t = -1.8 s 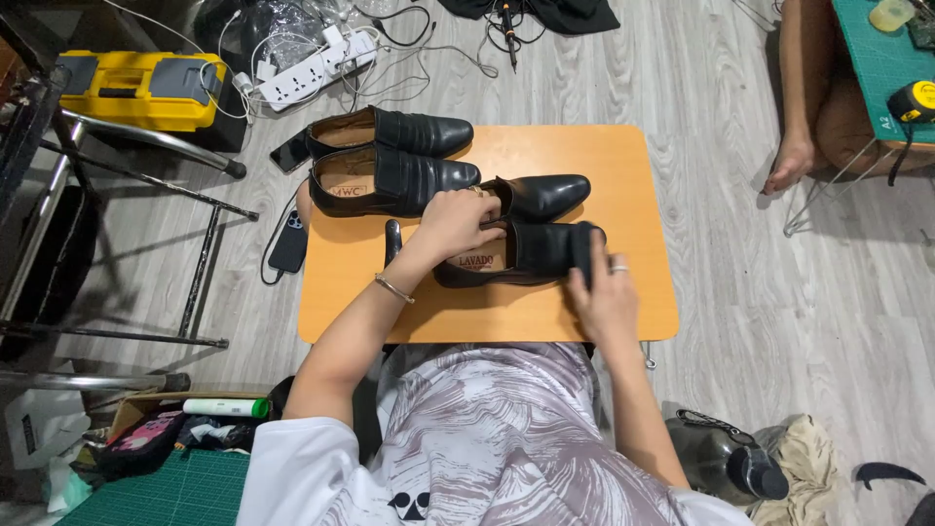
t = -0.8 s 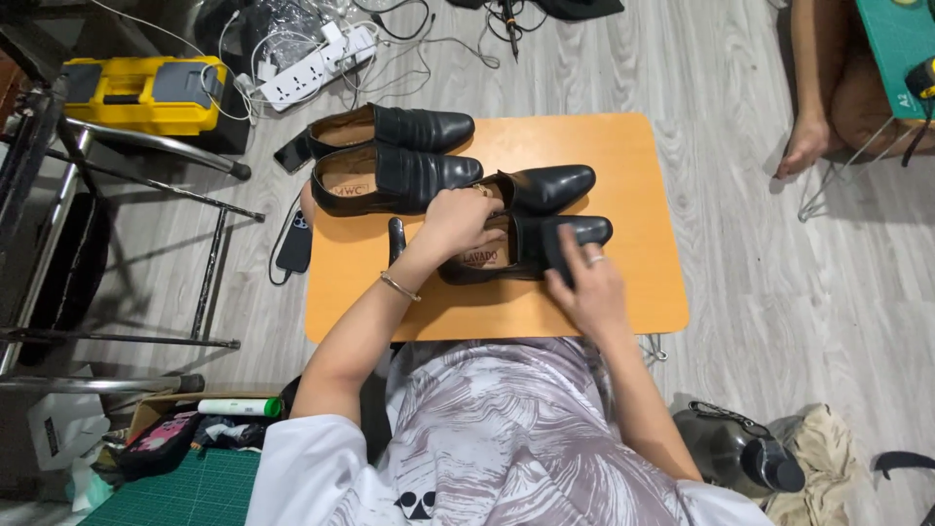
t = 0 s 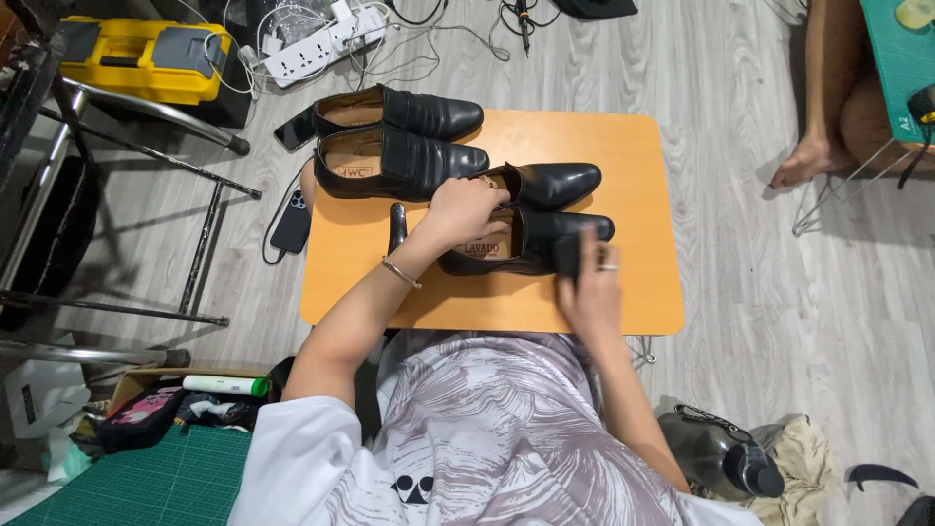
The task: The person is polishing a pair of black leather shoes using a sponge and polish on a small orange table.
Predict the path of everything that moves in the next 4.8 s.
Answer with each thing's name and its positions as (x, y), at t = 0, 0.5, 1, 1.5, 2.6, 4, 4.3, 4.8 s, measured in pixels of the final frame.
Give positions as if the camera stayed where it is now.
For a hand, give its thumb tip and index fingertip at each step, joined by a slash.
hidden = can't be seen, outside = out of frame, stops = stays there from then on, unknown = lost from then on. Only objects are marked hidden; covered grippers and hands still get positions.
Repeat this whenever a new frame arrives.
black shoe polish sponge: (571, 256) (589, 263) (543, 277) (538, 274) (554, 270) (579, 253) (606, 239) (630, 219)
right hand: (566, 276)/(589, 226) (577, 279)/(576, 247) (529, 291)/(527, 264) (515, 300)/(517, 268) (527, 294)/(561, 237) (553, 270)/(590, 222) (581, 247)/(621, 204) (610, 219)/(632, 186)

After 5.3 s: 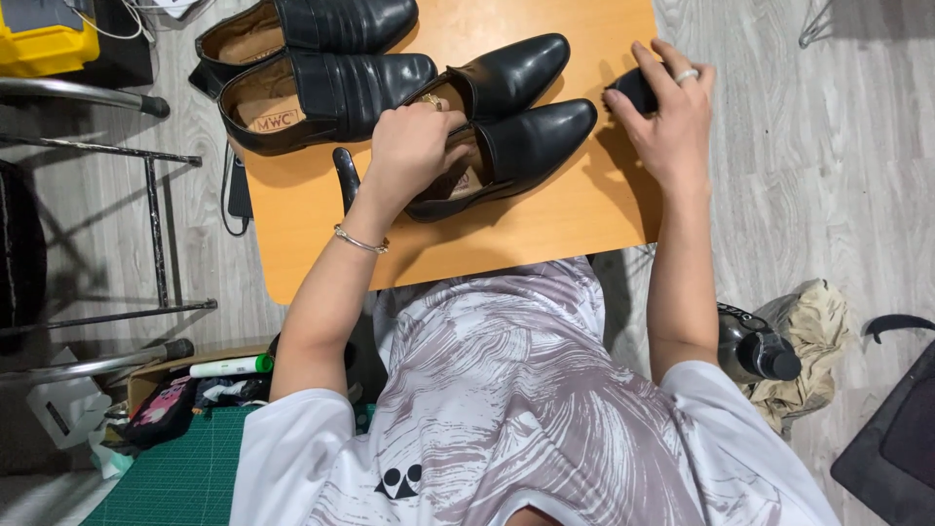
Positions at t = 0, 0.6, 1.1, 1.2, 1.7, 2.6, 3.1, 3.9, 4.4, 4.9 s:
black shoe polish sponge: (633, 94) (622, 98) (571, 103) (542, 113) (523, 143) (543, 146) (565, 136) (560, 140) (567, 138) (587, 127)
left hand: (467, 149)/(453, 133) (468, 147)/(458, 127) (462, 147)/(457, 129) (461, 144)/(456, 126) (467, 145)/(453, 127) (465, 144)/(455, 124) (459, 150)/(454, 125) (461, 150)/(450, 134) (458, 157)/(448, 143) (458, 159)/(442, 149)
right hand: (610, 91)/(637, 48) (595, 99)/(614, 60) (540, 104)/(587, 74) (512, 121)/(555, 89) (496, 145)/(535, 97) (509, 164)/(548, 107) (531, 161)/(581, 93) (524, 159)/(573, 103) (535, 154)/(583, 101) (556, 139)/(595, 88)

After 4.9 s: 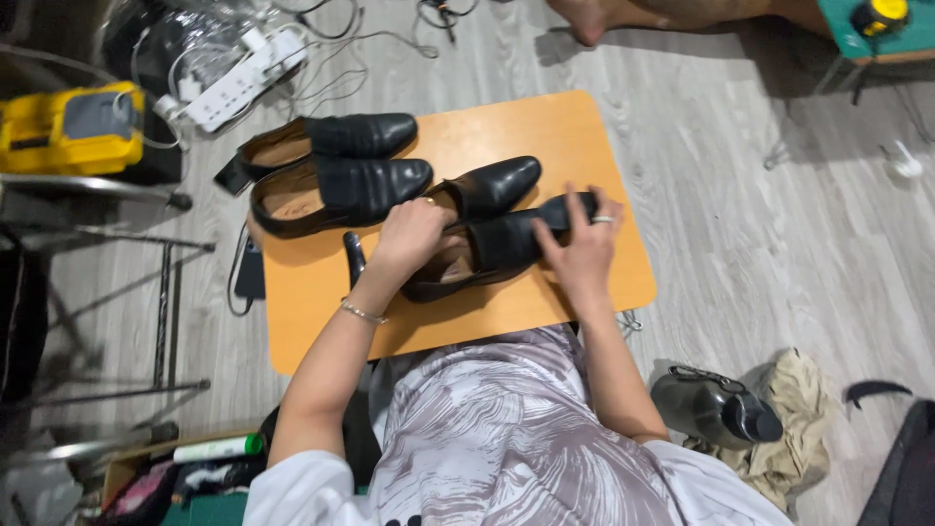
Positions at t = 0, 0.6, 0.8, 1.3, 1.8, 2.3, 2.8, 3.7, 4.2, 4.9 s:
black shoe polish sponge: (561, 215) (533, 238) (494, 274) (483, 274) (481, 228) (481, 217) (475, 195) (506, 157) (492, 159) (500, 193)
right hand: (536, 225)/(564, 186) (511, 248)/(534, 209) (468, 299)/(485, 253) (460, 298)/(473, 254) (463, 241)/(472, 202) (462, 236)/(470, 191) (458, 198)/(468, 171) (487, 157)/(516, 141) (476, 162)/(484, 147) (487, 204)/(490, 173)

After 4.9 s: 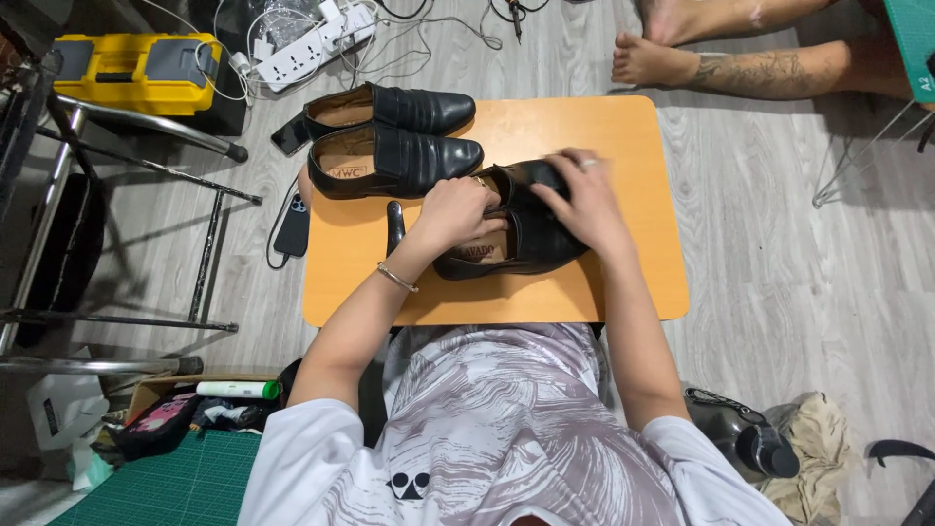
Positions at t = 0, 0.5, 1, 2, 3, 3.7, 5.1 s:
black shoe polish sponge: (551, 180) (572, 199) (597, 218) (584, 238) (587, 234) (510, 280) (518, 288)
left hand: (500, 223)/(476, 217) (498, 225)/(475, 217) (500, 222)/(474, 217) (498, 228)/(492, 205) stops
right hand: (536, 189)/(545, 159) (555, 204)/(575, 176) (580, 221)/(602, 193) (565, 241)/(589, 214) (568, 241)/(593, 211) (491, 295)/(502, 266) (499, 305)/(508, 276)

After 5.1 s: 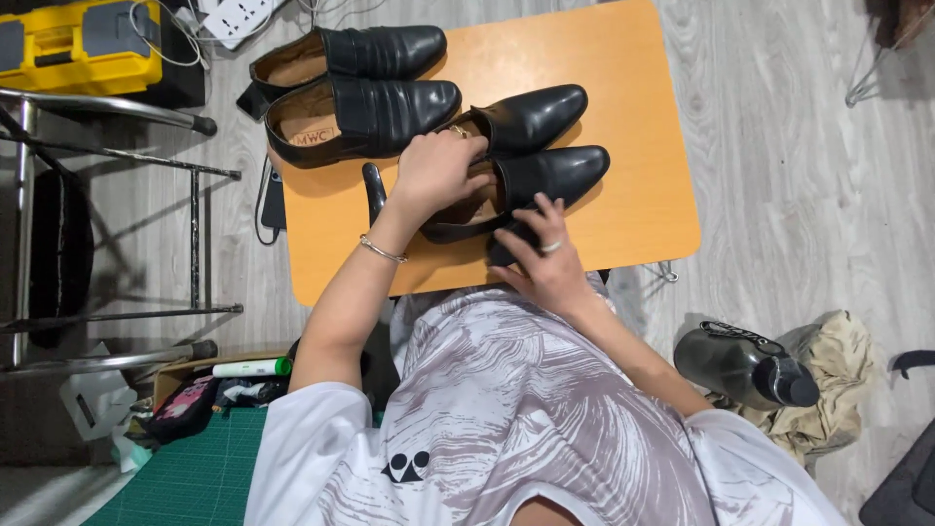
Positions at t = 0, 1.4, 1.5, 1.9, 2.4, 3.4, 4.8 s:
black shoe polish sponge: (510, 244) (572, 191) (525, 216) (518, 183) (518, 170) (515, 196) (563, 184)
right hand: (492, 264)/(497, 234) (542, 207)/(572, 169) (499, 236)/(514, 197) (498, 201)/(509, 160) (498, 182)/(507, 141) (491, 216)/(499, 171) (536, 199)/(558, 160)

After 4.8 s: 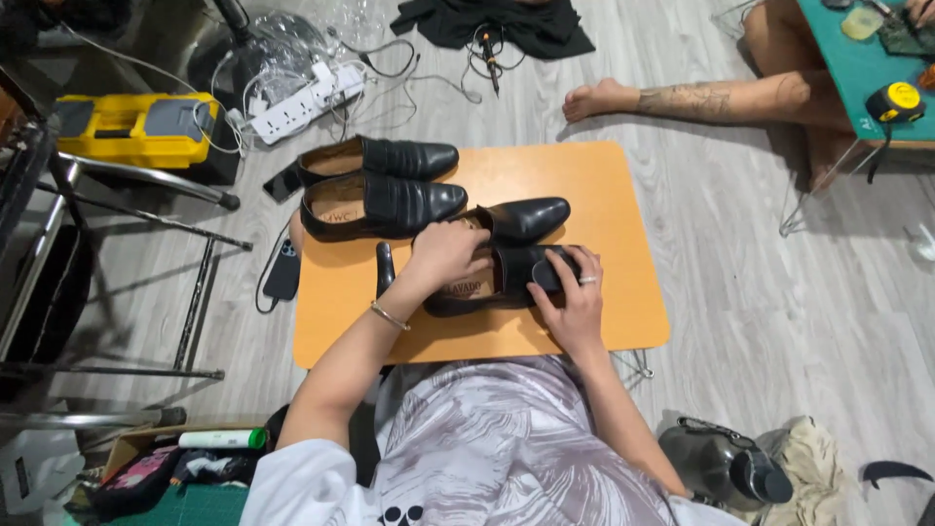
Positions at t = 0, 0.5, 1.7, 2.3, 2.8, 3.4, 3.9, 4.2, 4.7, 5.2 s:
black shoe polish sponge: (552, 272) (564, 262) (529, 251) (514, 240) (568, 251) (506, 233) (546, 246) (580, 245) (553, 292) (530, 267)
right hand: (529, 283)/(549, 252) (541, 269)/(568, 238) (510, 260)/(528, 230) (497, 248)/(514, 221) (549, 253)/(566, 228) (493, 241)/(500, 215) (528, 252)/(539, 225) (571, 240)/(580, 220) (532, 307)/(553, 270) (515, 279)/(525, 245)

